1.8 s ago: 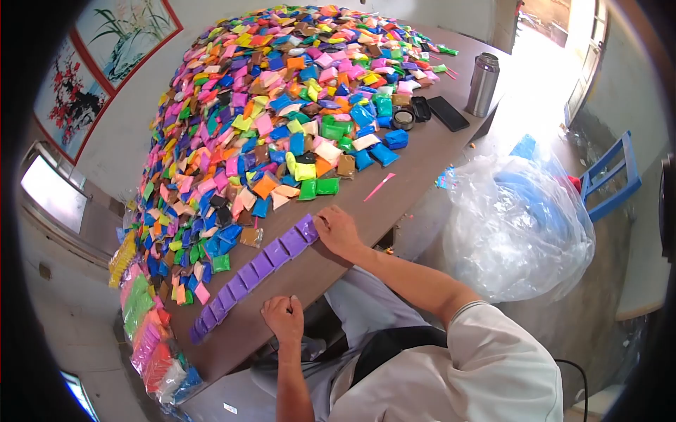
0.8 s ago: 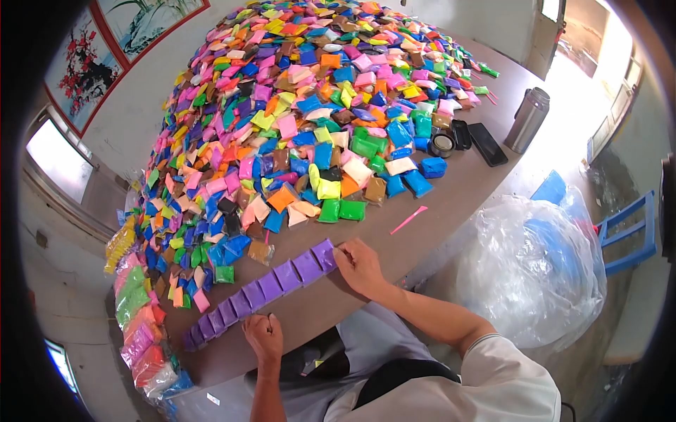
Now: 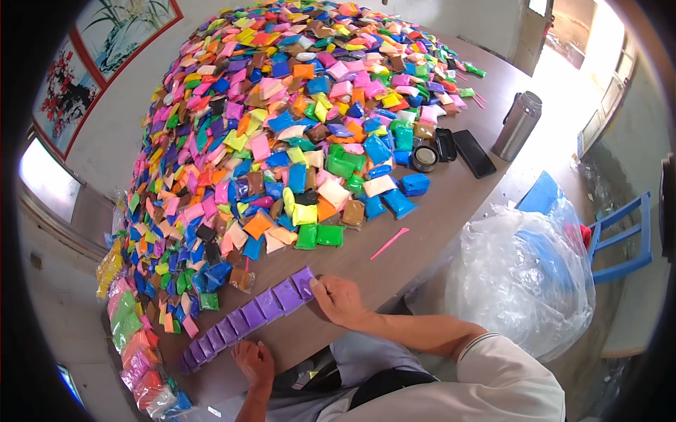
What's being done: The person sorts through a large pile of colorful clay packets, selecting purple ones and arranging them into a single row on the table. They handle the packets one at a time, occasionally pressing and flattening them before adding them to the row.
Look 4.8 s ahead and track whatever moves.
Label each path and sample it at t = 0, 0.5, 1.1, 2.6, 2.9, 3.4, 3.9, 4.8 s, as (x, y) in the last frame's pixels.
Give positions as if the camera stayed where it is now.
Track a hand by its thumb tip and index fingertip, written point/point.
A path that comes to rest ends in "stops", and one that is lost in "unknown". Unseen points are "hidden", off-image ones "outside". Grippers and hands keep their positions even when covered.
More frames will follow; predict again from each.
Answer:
dark purple clay packet: hidden hidden hidden (398, 168) (349, 255) (313, 307) (286, 338) (276, 351)
left hand: (260, 345)/(259, 355) (260, 345)/(259, 355) (258, 344)/(256, 355) (257, 344)/(257, 355) (258, 343)/(257, 354) (258, 342)/(258, 352) (260, 352)/(262, 354) (280, 356)/(277, 352)
right hand: (313, 284)/(321, 293) (310, 289)/(319, 296) (395, 117)/(400, 111) (402, 166)/(393, 164) (355, 249)/(342, 248) (318, 305)/(316, 300) (290, 338)/(296, 337) (284, 349)/(287, 353)

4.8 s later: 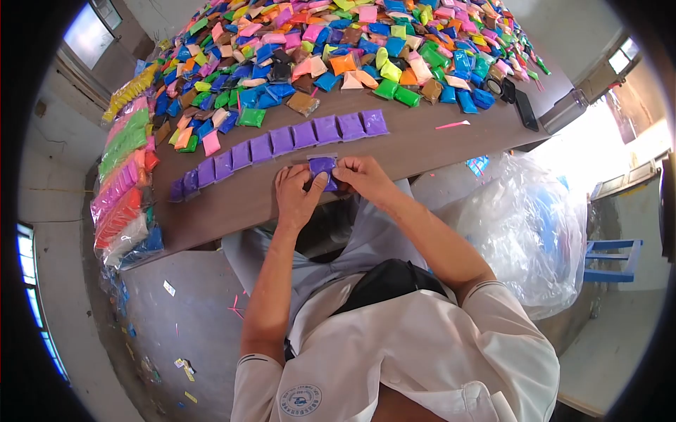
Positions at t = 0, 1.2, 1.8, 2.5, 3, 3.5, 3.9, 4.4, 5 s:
dark purple clay packet: (322, 172) (326, 181) (343, 181) (216, 178) (160, 190) (166, 184) (168, 181) (159, 184) (161, 194)
left hand: (326, 177)/(317, 179) (322, 183)/(313, 185) (313, 177)/(312, 180) (326, 191)/(319, 175) (318, 190)/(313, 190) (328, 200)/(320, 183) (316, 198)/(314, 181) (311, 196)/(312, 183) (331, 207)/(325, 186)
right hand: (334, 170)/(333, 178) (332, 173)/(334, 171) (356, 177)/(353, 170) (223, 189)/(221, 175) (162, 199)/(162, 194) (178, 178)/(171, 171) (180, 177)/(174, 170) (166, 182)/(166, 183) (181, 213)/(171, 189)

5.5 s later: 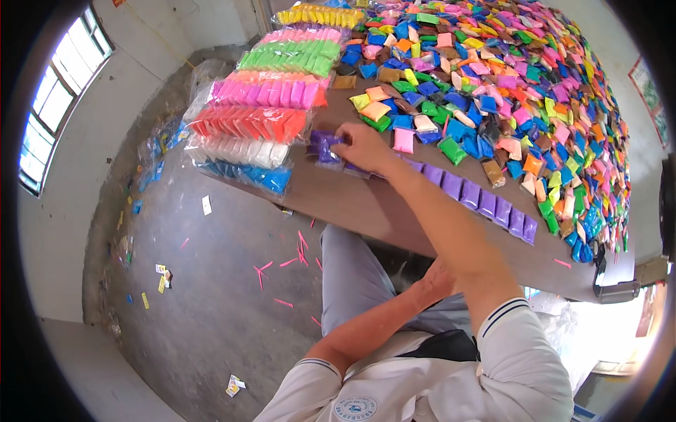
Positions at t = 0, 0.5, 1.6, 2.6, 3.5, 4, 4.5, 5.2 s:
purple clay packet: (451, 186) (451, 186) (451, 186) (461, 191) stops
left hand: (478, 276)/(486, 258) (482, 273)/(488, 257) (474, 272)/(478, 261) (476, 270)/(473, 266) (474, 271)/(469, 271) stops
right hand: (332, 153)/(336, 140) (334, 145)/(342, 135) (402, 164)/(403, 158) (467, 206)/(472, 199) (526, 229)/(537, 221) (519, 272)/(517, 279) unknown

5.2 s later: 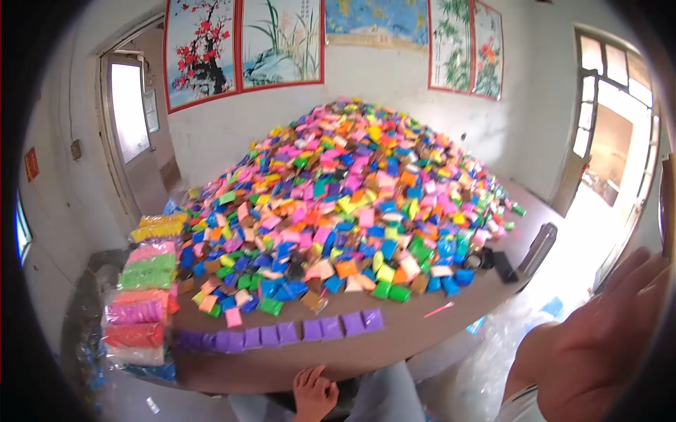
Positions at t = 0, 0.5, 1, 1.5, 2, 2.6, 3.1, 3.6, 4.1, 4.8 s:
left hand: (332, 384)/(326, 385) (334, 385)/(326, 387) (334, 383)/(328, 389) (332, 387)/(326, 386) (332, 387)/(325, 388) (239, 372)/(237, 374) (254, 373)/(251, 376) stops
right hand: (599, 349)/(601, 338) (603, 352)/(604, 340) (597, 357)/(598, 346) (435, 300)/(430, 296) (407, 314)/(409, 321) (401, 319)/(404, 323) stops

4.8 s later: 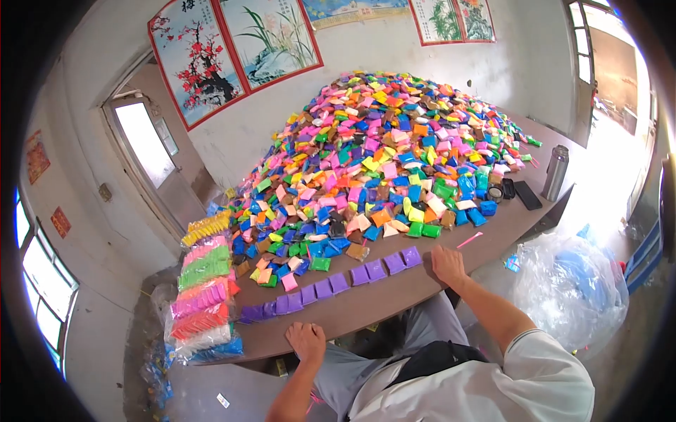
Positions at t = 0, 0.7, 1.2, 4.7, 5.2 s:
left hand: (315, 327)/(311, 330) (289, 325)/(288, 332) (290, 326)/(289, 331) unknown

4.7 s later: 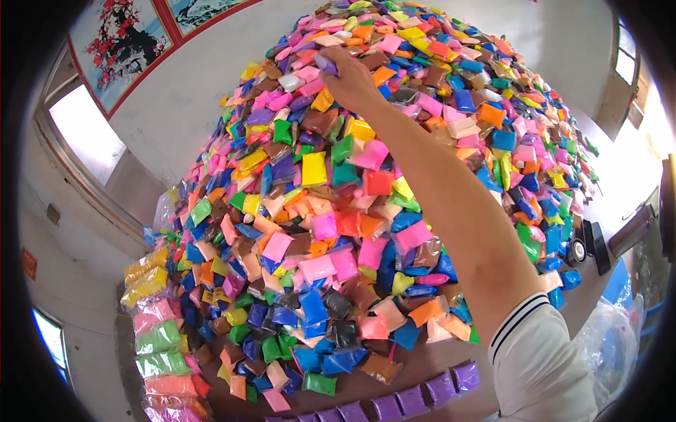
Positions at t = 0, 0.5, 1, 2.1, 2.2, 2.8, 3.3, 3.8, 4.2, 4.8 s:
purple clay packet: hidden hidden (393, 160) outside outside (505, 382) (507, 379) (496, 366) stops
purple clay packet: hidden hidden (370, 159) outside outside outside stops

